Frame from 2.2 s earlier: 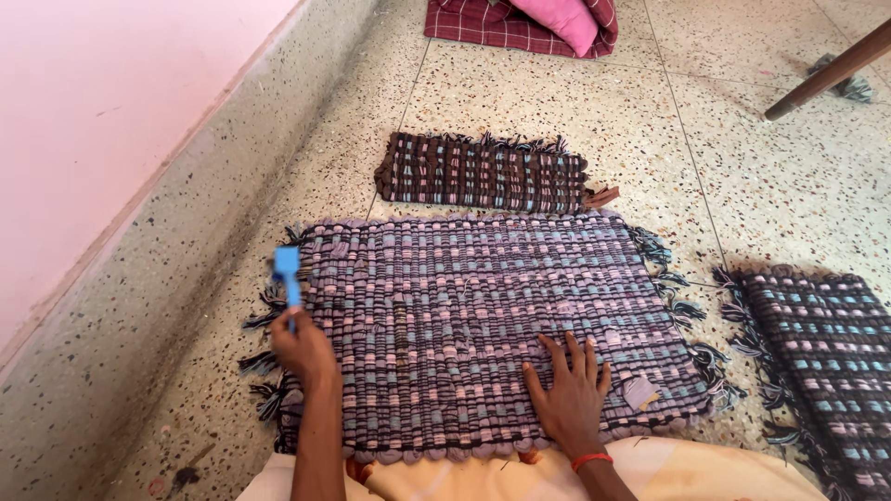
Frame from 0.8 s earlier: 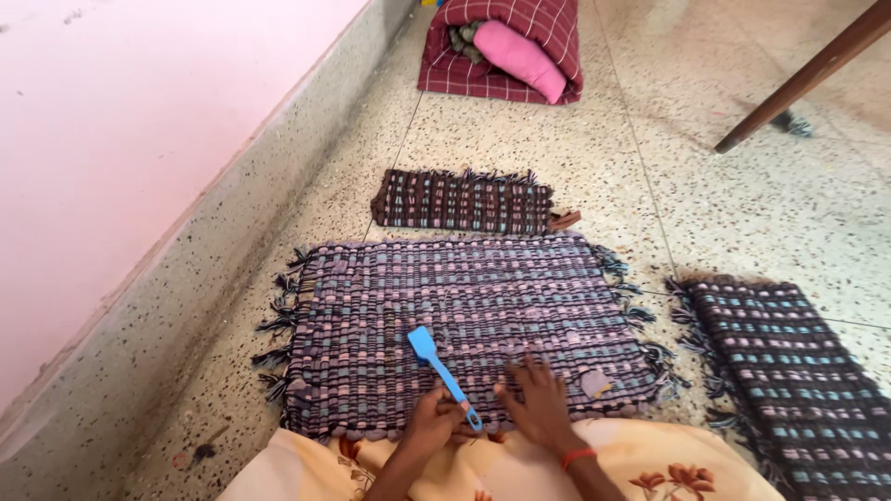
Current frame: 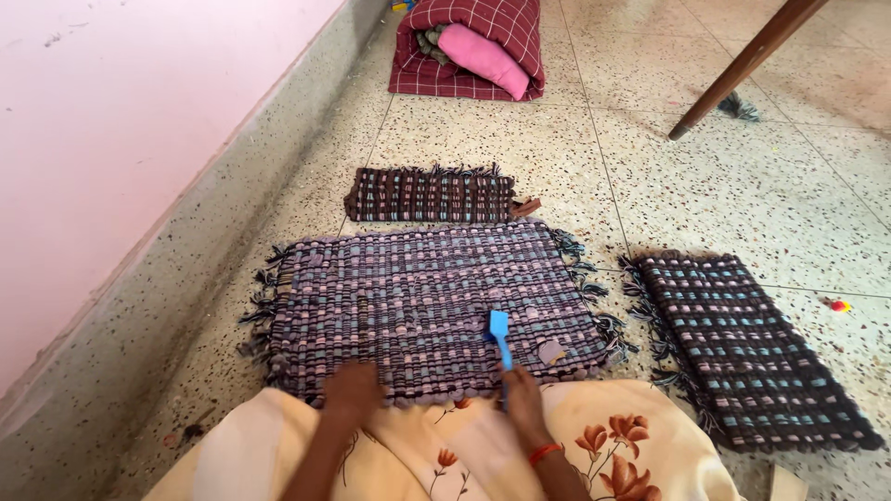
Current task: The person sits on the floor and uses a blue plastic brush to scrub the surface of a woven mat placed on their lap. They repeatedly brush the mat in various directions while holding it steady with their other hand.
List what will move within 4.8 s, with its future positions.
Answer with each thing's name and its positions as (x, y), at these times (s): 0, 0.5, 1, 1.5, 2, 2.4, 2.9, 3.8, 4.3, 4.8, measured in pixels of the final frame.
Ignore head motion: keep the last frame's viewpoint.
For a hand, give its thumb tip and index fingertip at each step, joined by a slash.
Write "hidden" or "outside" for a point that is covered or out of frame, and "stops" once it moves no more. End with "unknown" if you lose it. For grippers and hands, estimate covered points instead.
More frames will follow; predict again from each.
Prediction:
blue plastic brush: (503, 345) (453, 375) (582, 340) (517, 361) (489, 375) (611, 337) (596, 352) (618, 327) (533, 345) (509, 343)
left hand: (387, 397)/(371, 387) (339, 401)/(299, 377) (340, 399)/(294, 390) (333, 395)/(292, 385) (333, 396)/(288, 381) (334, 399)/(290, 380) (329, 402)/(283, 390) (322, 389)/(280, 360) (327, 392)/(305, 353) (315, 389)/(310, 371)
right hand: (503, 371)/(493, 373) (475, 394)/(472, 403) (579, 360)/(582, 368) (539, 364)/(551, 364) (511, 372)/(525, 374) (619, 336)/(634, 338) (611, 352)/(621, 350) (631, 341)/(645, 339) (558, 355)/(563, 353) (539, 361)/(541, 367)

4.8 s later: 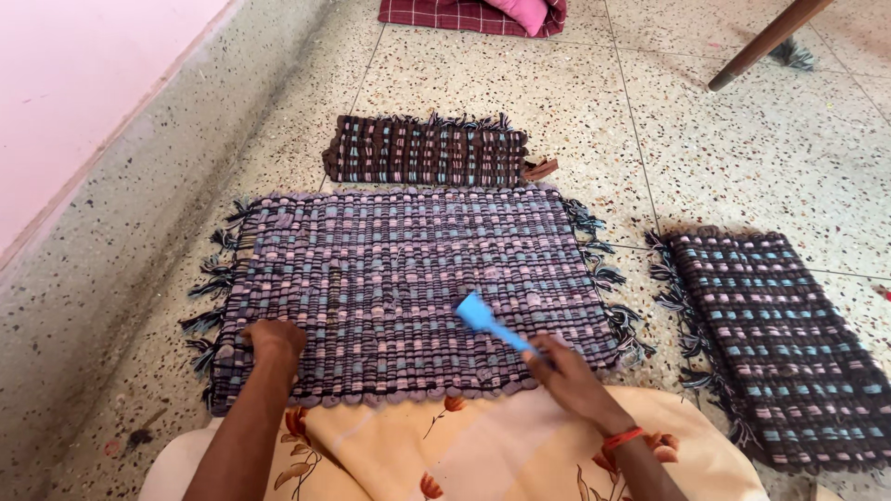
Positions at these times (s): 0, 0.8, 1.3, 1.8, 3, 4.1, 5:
blue plastic brush: (498, 330) (524, 326) (530, 314) (552, 304) (499, 328) (502, 327) (521, 379)
left hand: (280, 372)/(277, 351) (295, 384)/(282, 347) (294, 381)/(273, 337) (294, 375)/(271, 319) (285, 372)/(283, 335) (285, 377)/(283, 344) (325, 422)/(322, 387)
right hand: (530, 353)/(533, 357) (544, 340)/(555, 343) (551, 339)/(555, 346) (562, 326)/(572, 327) (518, 345)/(534, 359) (532, 336)/(548, 354) (532, 403)/(533, 408)

